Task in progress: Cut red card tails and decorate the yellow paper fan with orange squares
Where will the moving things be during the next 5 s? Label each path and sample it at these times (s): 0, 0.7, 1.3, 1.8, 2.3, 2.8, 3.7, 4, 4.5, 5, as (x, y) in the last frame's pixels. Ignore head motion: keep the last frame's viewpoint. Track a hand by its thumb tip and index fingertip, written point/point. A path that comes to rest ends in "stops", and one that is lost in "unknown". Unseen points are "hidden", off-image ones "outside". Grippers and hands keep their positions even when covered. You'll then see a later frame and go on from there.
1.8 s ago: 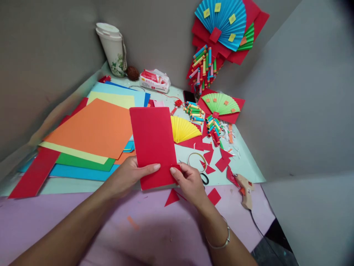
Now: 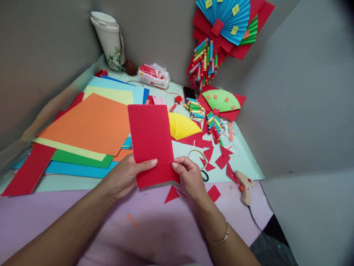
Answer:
red card sheet: (153, 146) (112, 123) (167, 203) (166, 183) (164, 183) (161, 184) (155, 177) (156, 181) (157, 186) (158, 192)
black-handled scissors: (202, 174) (202, 174) (202, 174) (202, 174) (202, 174) (198, 174) (191, 175) (185, 181) (178, 184) (180, 187)
left hand: (160, 159)/(163, 151) (150, 154)/(148, 146) (164, 172)/(174, 164) (156, 152)/(162, 149) (162, 160)/(164, 152) (160, 157)/(160, 153) (156, 154)/(154, 149) (157, 156)/(155, 150) (159, 159)/(157, 155) (162, 161)/(161, 158)
right hand: (173, 163)/(173, 164) (178, 157)/(177, 154) (179, 160)/(176, 162) (178, 158)/(177, 156) (176, 163)/(177, 152) (183, 161)/(182, 155) (198, 183)/(195, 171) (185, 188)/(184, 173) (178, 191)/(174, 177) (177, 189)/(173, 177)

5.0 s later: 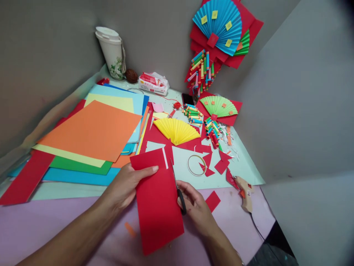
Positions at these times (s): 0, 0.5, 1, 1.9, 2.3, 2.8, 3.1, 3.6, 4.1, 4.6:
red card sheet: (158, 199) (158, 201) (158, 201) (157, 201) (158, 202) (157, 197) (153, 185) (160, 195) (156, 192) (159, 192)
black-handled scissors: (179, 194) (182, 196) (182, 196) (180, 193) (182, 196) (180, 197) (187, 185) (191, 158) (179, 166) (182, 165)
left hand: (161, 167)/(160, 164) (158, 167)/(156, 162) (158, 167)/(155, 161) (157, 166)/(156, 161) (158, 167)/(157, 161) (159, 165)/(157, 160) (155, 160)/(153, 155) (165, 168)/(164, 161) (159, 165)/(157, 159) (165, 169)/(163, 161)
right hand: (177, 196)/(172, 183) (181, 197)/(172, 181) (180, 193)/(174, 181) (179, 197)/(174, 183) (180, 195)/(173, 183) (179, 197)/(172, 183) (184, 189)/(185, 176) (181, 170)/(190, 154) (179, 174)/(172, 167) (176, 169)/(173, 174)

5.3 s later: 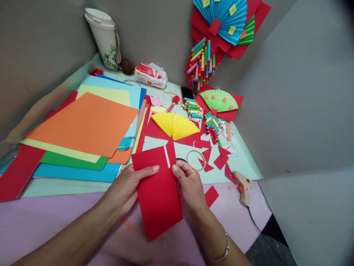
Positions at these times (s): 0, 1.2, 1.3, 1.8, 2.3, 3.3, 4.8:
red card sheet: (158, 191) (157, 191) (158, 191) (160, 195) stops
left hand: (162, 166)/(162, 156) (163, 166)/(159, 161) (163, 167)/(160, 161) (165, 171)/(163, 160) stops
right hand: (174, 166)/(171, 167) (173, 168)/(173, 168) (173, 167)/(174, 168) (174, 168)/(175, 167) (174, 168)/(174, 167) (174, 171)/(175, 170) (178, 166)/(176, 173)

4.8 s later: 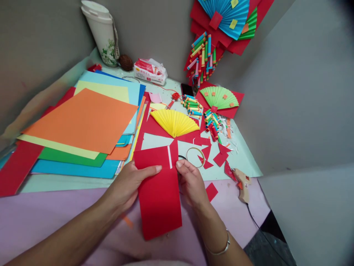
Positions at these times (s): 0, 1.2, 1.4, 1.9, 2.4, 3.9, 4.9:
red card sheet: (159, 191) (158, 197) (158, 195) (158, 198) (157, 189) (155, 191) (140, 174)
black-handled scissors: (181, 157) (181, 157) (181, 157) (181, 157) (181, 157) (181, 157) (175, 162)
left hand: (165, 169)/(163, 154) (166, 165)/(165, 160) (165, 165)/(165, 159) (166, 164)/(166, 157) (163, 160)/(163, 156) (161, 159)/(161, 155) (141, 146)/(140, 142)
right hand: (177, 163)/(175, 169) (175, 166)/(176, 173) (174, 165)/(174, 172) (176, 166)/(178, 170) (176, 163)/(176, 169) (179, 163)/(174, 165) (179, 171)/(176, 159)

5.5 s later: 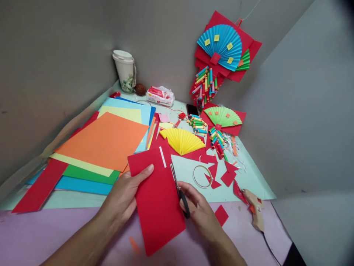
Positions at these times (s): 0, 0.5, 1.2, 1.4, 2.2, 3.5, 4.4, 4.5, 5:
red card sheet: (157, 198) (159, 201) (159, 202) (159, 202) (159, 203) (163, 207) (164, 210) stops
left hand: (159, 168)/(158, 164) (161, 170)/(160, 168) (161, 170)/(160, 167) (161, 170)/(159, 168) (160, 170)/(160, 169) (166, 175)/(165, 174) (168, 177)/(166, 174) stops
right hand: (179, 197)/(174, 184) (177, 196)/(173, 183) (177, 194)/(174, 183) (177, 194)/(174, 183) (177, 195)/(173, 184) (180, 192)/(176, 182) stops

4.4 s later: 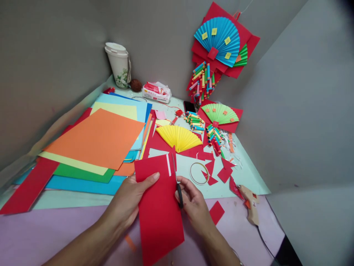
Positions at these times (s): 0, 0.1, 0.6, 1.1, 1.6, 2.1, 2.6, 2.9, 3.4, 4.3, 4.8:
red card sheet: (159, 208) (159, 208) (159, 209) (159, 209) (158, 209) (147, 212) (144, 215) stops
black-handled scissors: (178, 185) (178, 186) (179, 184) (179, 183) (180, 181) (195, 188) (208, 188) stops
left hand: (164, 175)/(162, 172) (164, 174)/(162, 172) (164, 176)/(163, 174) (166, 176)/(164, 173) (166, 177)/(165, 173) (164, 181)/(161, 183) (164, 188)/(161, 193) stops
right hand: (176, 189)/(173, 179) (177, 189)/(173, 179) (177, 188)/(174, 179) (178, 188)/(175, 179) (180, 188)/(176, 179) (198, 197)/(191, 185) (215, 197)/(202, 185) stops

